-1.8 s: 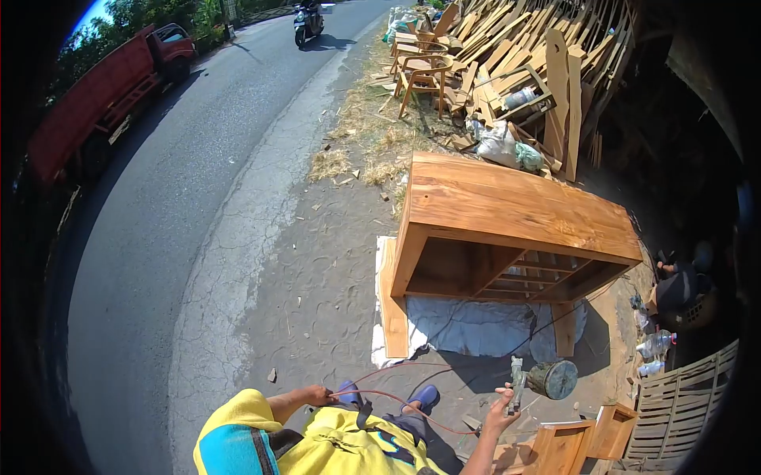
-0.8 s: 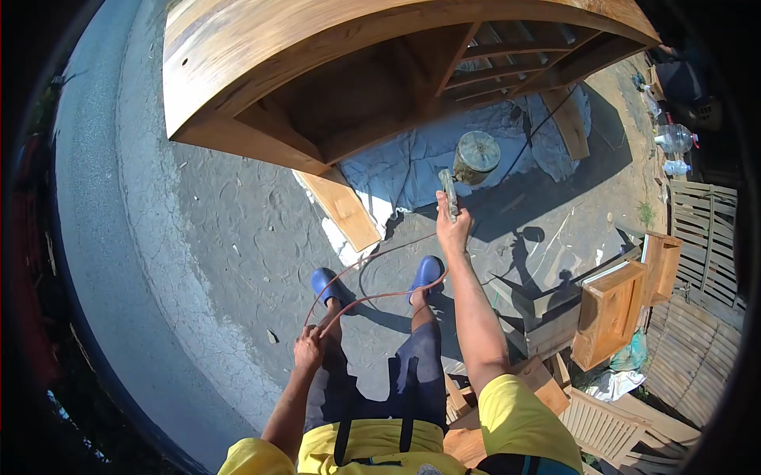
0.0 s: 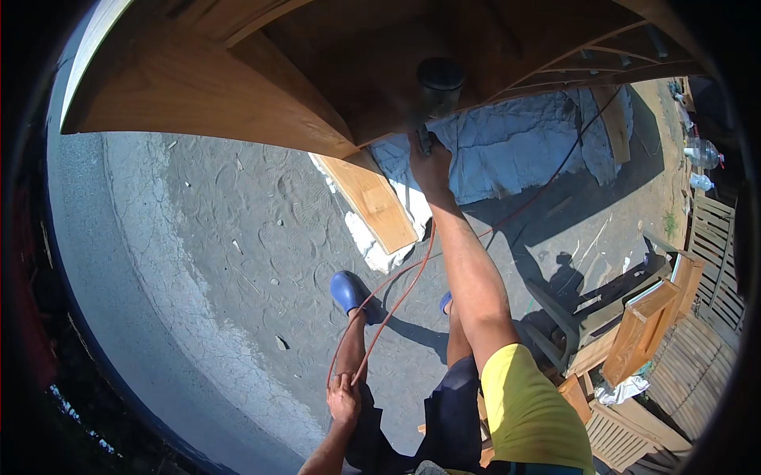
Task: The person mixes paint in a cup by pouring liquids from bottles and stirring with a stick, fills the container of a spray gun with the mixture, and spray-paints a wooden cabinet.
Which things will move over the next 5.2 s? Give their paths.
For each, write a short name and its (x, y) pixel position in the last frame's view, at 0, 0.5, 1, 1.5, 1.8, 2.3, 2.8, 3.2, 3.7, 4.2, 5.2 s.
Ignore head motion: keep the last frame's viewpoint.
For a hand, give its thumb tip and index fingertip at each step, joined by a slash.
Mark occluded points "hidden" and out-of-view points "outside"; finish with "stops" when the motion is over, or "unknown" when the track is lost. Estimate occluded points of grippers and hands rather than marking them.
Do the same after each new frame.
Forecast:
metal spray gun with paint cup: (436, 97) (469, 77) (374, 91) (467, 79) (484, 71) (381, 80) (448, 67) (461, 66) (383, 76) (432, 62) (397, 80)
red air hose: (398, 303) (403, 287) (395, 296) (393, 294) (397, 279) (391, 288) (400, 274) (401, 269) (392, 276) (397, 264) (395, 263)
left hand: (354, 379)/(351, 374) (353, 374)/(345, 377) (353, 371)/(346, 374) (336, 363)/(330, 366) (336, 362)/(329, 364) (347, 362)/(340, 365) (346, 359)/(340, 361) (346, 359)/(340, 359) (346, 358)/(339, 360) (351, 359)/(344, 359) (343, 363)/(338, 352)
right hand: (407, 130)/(415, 144) (443, 109)/(450, 125) (358, 132)/(369, 142) (439, 108)/(448, 125) (450, 101)/(457, 116) (366, 110)/(373, 113) (422, 84)/(427, 89) (442, 74)/(448, 78) (363, 96)/(363, 82) (409, 67)/(415, 67) (376, 84)/(379, 71)

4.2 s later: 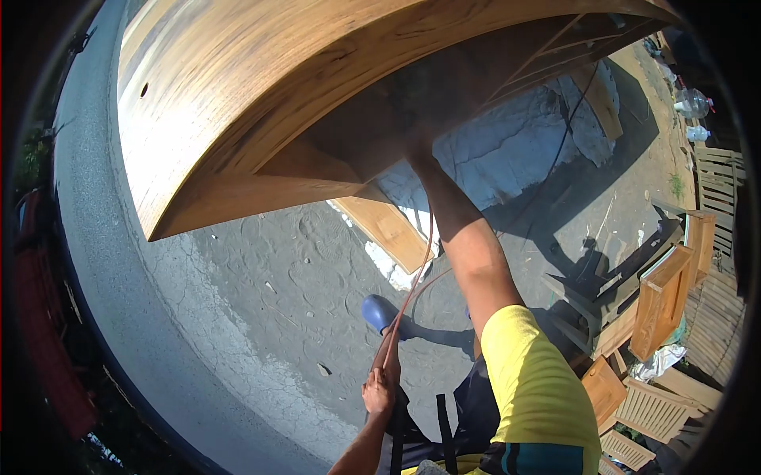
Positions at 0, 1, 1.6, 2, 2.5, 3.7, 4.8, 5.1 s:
metal spray gun with paint cup: (410, 101) (384, 124) (447, 75) (414, 104) (394, 142) (477, 64) (429, 86) (453, 70)
red air hose: (416, 283) (414, 282) (411, 272) (433, 290) (445, 313) (388, 250) (379, 264) (373, 243)
left hand: (387, 372)/(381, 373) (381, 377)/(376, 368) (359, 342)/(355, 337) (383, 338)/(378, 334) (388, 342)/(385, 340) (356, 283)/(354, 278) (340, 291)/(338, 287) (339, 291)/(338, 285)
right hand: (391, 111)/(397, 108) (366, 131)/(367, 119) (424, 115)/(435, 119) (405, 134)/(414, 129) (396, 184)/(405, 181) (422, 89)/(429, 79) (396, 112)/(411, 111) (399, 92)/(409, 79)

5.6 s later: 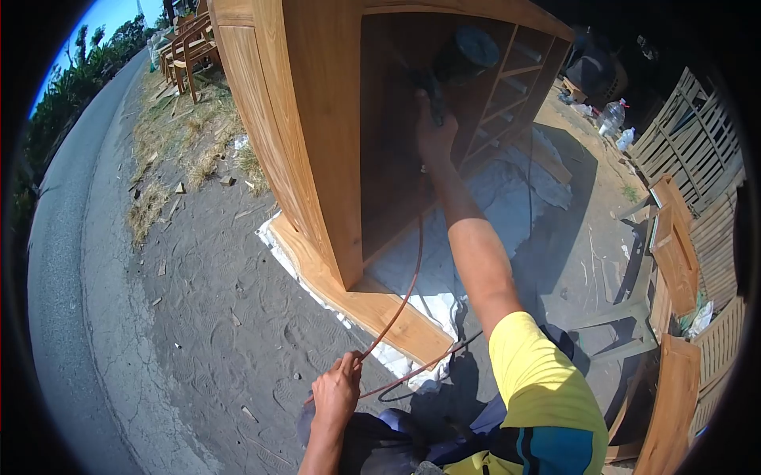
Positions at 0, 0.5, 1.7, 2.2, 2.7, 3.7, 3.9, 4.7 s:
metal spray gun with paint cup: (455, 64) (421, 124) (464, 57) (424, 124) (439, 98) (442, 91) (426, 120) (467, 51)
red air hose: (410, 290) (419, 323) (415, 300) (426, 324) (428, 309) (430, 306) (436, 316) (430, 297)
left hand: (360, 367)/(356, 358) (353, 369)/(351, 363) (357, 360)/(354, 354) (355, 362)/(351, 358) (357, 358)/(353, 355) (360, 356)/(357, 350) (361, 358)/(357, 353) (370, 356)/(365, 348)
right hand: (421, 92)/(420, 100) (401, 153)/(408, 156) (424, 91)/(419, 106) (403, 154)/(406, 167) (413, 132)/(419, 148) (417, 122)/(415, 137) (407, 150)/(408, 164) (432, 92)/(427, 103)

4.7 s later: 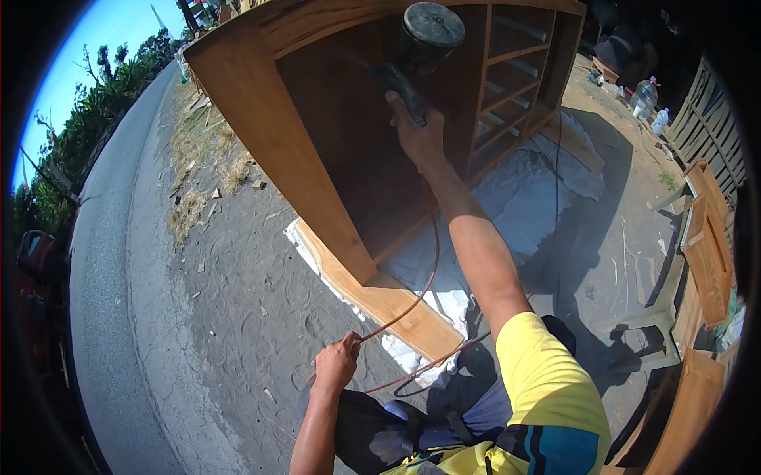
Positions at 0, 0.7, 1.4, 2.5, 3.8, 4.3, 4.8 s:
metal spray gun with paint cup: (420, 47) (401, 115) (395, 118) (390, 136) (378, 63) (374, 131) (372, 152)
red air hose: (421, 296) (432, 318) (430, 324) (433, 332) (466, 292) (476, 321) (484, 339)
left hand: (358, 347)/(356, 340) (356, 350)/(353, 347) (352, 351)/(350, 347) (361, 350)/(358, 348) (414, 368)/(408, 366) (415, 380)/(409, 377) (428, 384)/(422, 382)
right hand: (386, 98)/(391, 109) (383, 154)/(391, 171) (381, 164)/(391, 172) (379, 173)/(391, 191) (368, 117)/(378, 130) (373, 171)/(388, 186) (375, 188)/(389, 197)

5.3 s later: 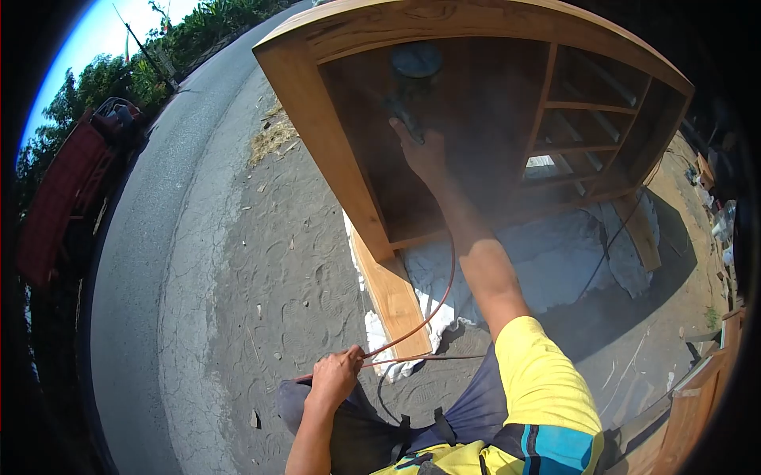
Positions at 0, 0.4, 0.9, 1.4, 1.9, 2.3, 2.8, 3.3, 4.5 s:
metal spray gun with paint cup: (413, 81) (436, 92) (416, 158) (447, 153) (469, 102) (470, 93) (463, 151) (426, 187) (567, 15)
red air hose: (430, 316) (425, 317) (410, 358) (393, 335) (393, 308) (388, 300) (372, 327) (364, 343) (389, 335)
left hand: (360, 361)/(357, 358) (360, 362)/(356, 358) (354, 360)/(351, 358) (334, 334)/(334, 332) (331, 310)/(331, 307) (325, 304)/(326, 300) (324, 307)/(324, 304) (330, 306)/(330, 304) (256, 419)/(266, 388)
right hand: (392, 123)/(406, 145) (404, 133)/(414, 152) (401, 187)/(416, 204) (428, 176)/(438, 177) (433, 130)/(442, 145) (440, 118)/(449, 133) (440, 170)/(459, 187) (407, 203)/(421, 215) (495, 39)/(523, 82)

